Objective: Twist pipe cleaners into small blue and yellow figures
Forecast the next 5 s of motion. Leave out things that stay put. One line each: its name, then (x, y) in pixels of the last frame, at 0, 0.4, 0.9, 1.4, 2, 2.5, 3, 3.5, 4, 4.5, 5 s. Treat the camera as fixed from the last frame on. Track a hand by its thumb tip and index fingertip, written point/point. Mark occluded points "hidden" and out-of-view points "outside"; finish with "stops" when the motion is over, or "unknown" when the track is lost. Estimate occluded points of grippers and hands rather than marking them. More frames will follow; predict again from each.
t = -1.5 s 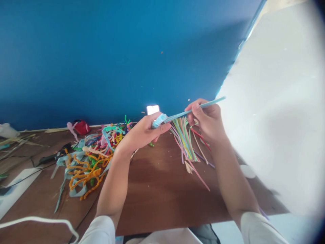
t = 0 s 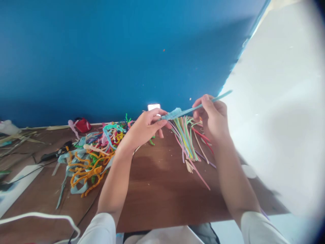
light blue pipe cleaner figure with coiled head: (170, 116) (168, 118) (168, 119) (167, 119) (170, 119) (168, 114) (168, 112) (166, 121) (170, 118) (173, 120) (174, 102)
long light blue pipe cleaner: (201, 106) (204, 104) (194, 110) (193, 110) (190, 107) (196, 106) (192, 108) (181, 114) (178, 114) (189, 114) (165, 100)
left hand: (169, 121)/(170, 118) (170, 122)/(170, 121) (172, 122)/(171, 124) (172, 122)/(169, 122) (173, 121)/(170, 124) (171, 116)/(167, 125) (168, 115)/(163, 120) (163, 122)/(160, 125) (169, 123)/(168, 120) (181, 122)/(175, 118) (175, 105)/(172, 113)
right hand: (208, 95)/(195, 108) (206, 97)/(197, 109) (188, 108)/(183, 116) (191, 105)/(182, 117) (186, 107)/(184, 108) (216, 96)/(190, 107) (201, 98)/(186, 109) (175, 116)/(173, 118) (173, 122)/(168, 114) (179, 116)/(176, 120) (178, 116)/(178, 98)

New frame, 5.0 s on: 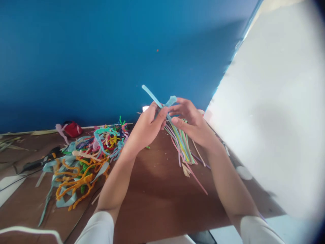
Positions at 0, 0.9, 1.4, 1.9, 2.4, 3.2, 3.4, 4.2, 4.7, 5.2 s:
long light blue pipe cleaner: (158, 103) (163, 104) (164, 102) (163, 105) (164, 105) (167, 107) (168, 107) (167, 106) (170, 107) (166, 105)
left hand: (169, 108)/(166, 117) (170, 110)/(167, 120) (169, 104)/(169, 118) (167, 106)/(171, 112) (164, 100)/(165, 108) (168, 104)/(169, 111) (170, 106)/(170, 115) (173, 105)/(171, 114) (169, 104)/(168, 111) (165, 102)/(165, 111)
right hand: (173, 120)/(172, 101) (177, 112)/(174, 112) (175, 115)/(171, 112) (181, 113)/(172, 113) (182, 113)/(173, 111) (179, 111)/(174, 114) (180, 110)/(174, 113) (177, 111)/(177, 116) (186, 114)/(180, 104) (183, 109)/(179, 108)

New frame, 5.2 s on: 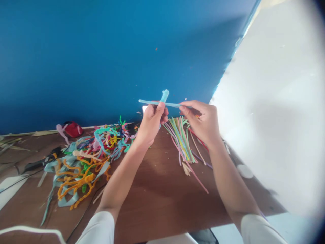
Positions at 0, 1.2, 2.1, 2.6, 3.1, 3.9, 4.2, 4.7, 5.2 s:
light blue pipe cleaner figure with coiled head: (163, 100) (163, 102) (165, 104) (170, 104) (170, 104) (170, 103) (170, 105) stops
left hand: (164, 101)/(165, 110) (165, 99)/(173, 113) (168, 102)/(174, 106) (172, 105)/(173, 109) (172, 105)/(171, 111) (171, 105)/(168, 106) (170, 106)/(164, 103) (174, 109)/(169, 105) (172, 107)/(167, 105)
right hand: (183, 108)/(178, 107) (183, 108)/(177, 106) (179, 110)/(174, 108) (179, 111)/(173, 110) (180, 110)/(173, 111) (177, 111)/(171, 110) (176, 111)/(171, 111) (176, 110)/(174, 115) (177, 109)/(174, 114)

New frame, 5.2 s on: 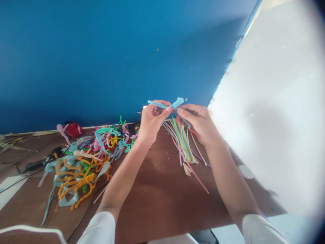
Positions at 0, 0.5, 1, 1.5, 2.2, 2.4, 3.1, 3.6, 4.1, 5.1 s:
left hand: (174, 108)/(169, 106) (172, 108)/(169, 107) (171, 108)/(170, 111) (174, 108)/(168, 106) (176, 108)/(170, 107) (171, 107)/(167, 107) (175, 108)/(169, 108) (168, 108)/(162, 108) (175, 108)/(167, 107) (175, 108)/(166, 108)
right hand: (178, 110)/(175, 114) (181, 113)/(177, 110) (182, 114)/(174, 110) (176, 110)/(176, 117) (180, 111)/(178, 116) (183, 111)/(180, 110) (179, 107)/(178, 116) (177, 111)/(176, 109) (176, 108)/(178, 118) (176, 108)/(176, 119)

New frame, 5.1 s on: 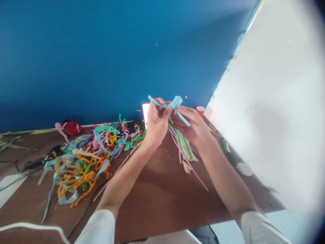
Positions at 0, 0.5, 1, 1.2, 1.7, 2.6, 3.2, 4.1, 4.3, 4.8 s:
light blue pipe cleaner figure with coiled head: (173, 106) (169, 105) (173, 106) (170, 105) (171, 106) (169, 106) (166, 103) (169, 105) stops
left hand: (175, 106)/(165, 106) (169, 105)/(163, 107) (175, 106)/(166, 108) (171, 105)/(163, 107) (173, 105)/(164, 107) (170, 105)/(162, 107) (167, 102)/(159, 105) (172, 105)/(162, 106) stops
right hand: (176, 106)/(176, 118) (178, 112)/(173, 109) (176, 107)/(178, 116) (177, 107)/(178, 111) (177, 111)/(174, 111) (176, 111)/(173, 106) (178, 106)/(178, 117) stops

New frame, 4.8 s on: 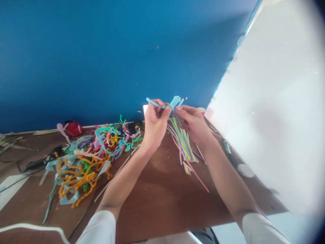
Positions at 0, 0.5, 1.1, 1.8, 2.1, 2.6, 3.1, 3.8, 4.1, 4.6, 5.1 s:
light blue pipe cleaner figure with coiled head: (172, 106) (171, 109) (172, 111) (163, 120) (163, 121) (161, 122) (162, 121) (161, 119) (157, 119) (160, 121) (160, 120)
long light blue pipe cleaner: (170, 108) (170, 109) (173, 111) (164, 119) (164, 119) (160, 121) stops
left hand: (173, 106)/(164, 106) (171, 107)/(164, 108) (174, 110)/(167, 112) (163, 120)/(162, 120) (163, 119)/(162, 120) (162, 120)/(158, 120) (164, 120)/(160, 123) (161, 118)/(156, 120) (158, 117)/(153, 119) (161, 119)/(158, 121) (162, 119)/(158, 122)
right hand: (177, 107)/(177, 117) (180, 114)/(173, 110) (179, 112)/(177, 114) (176, 117)/(169, 113) (173, 119)/(169, 121) (165, 119)/(172, 127) (173, 120)/(165, 116) (167, 116)/(173, 126) (166, 119)/(169, 122) (172, 121)/(169, 119) (169, 120)/(169, 122)

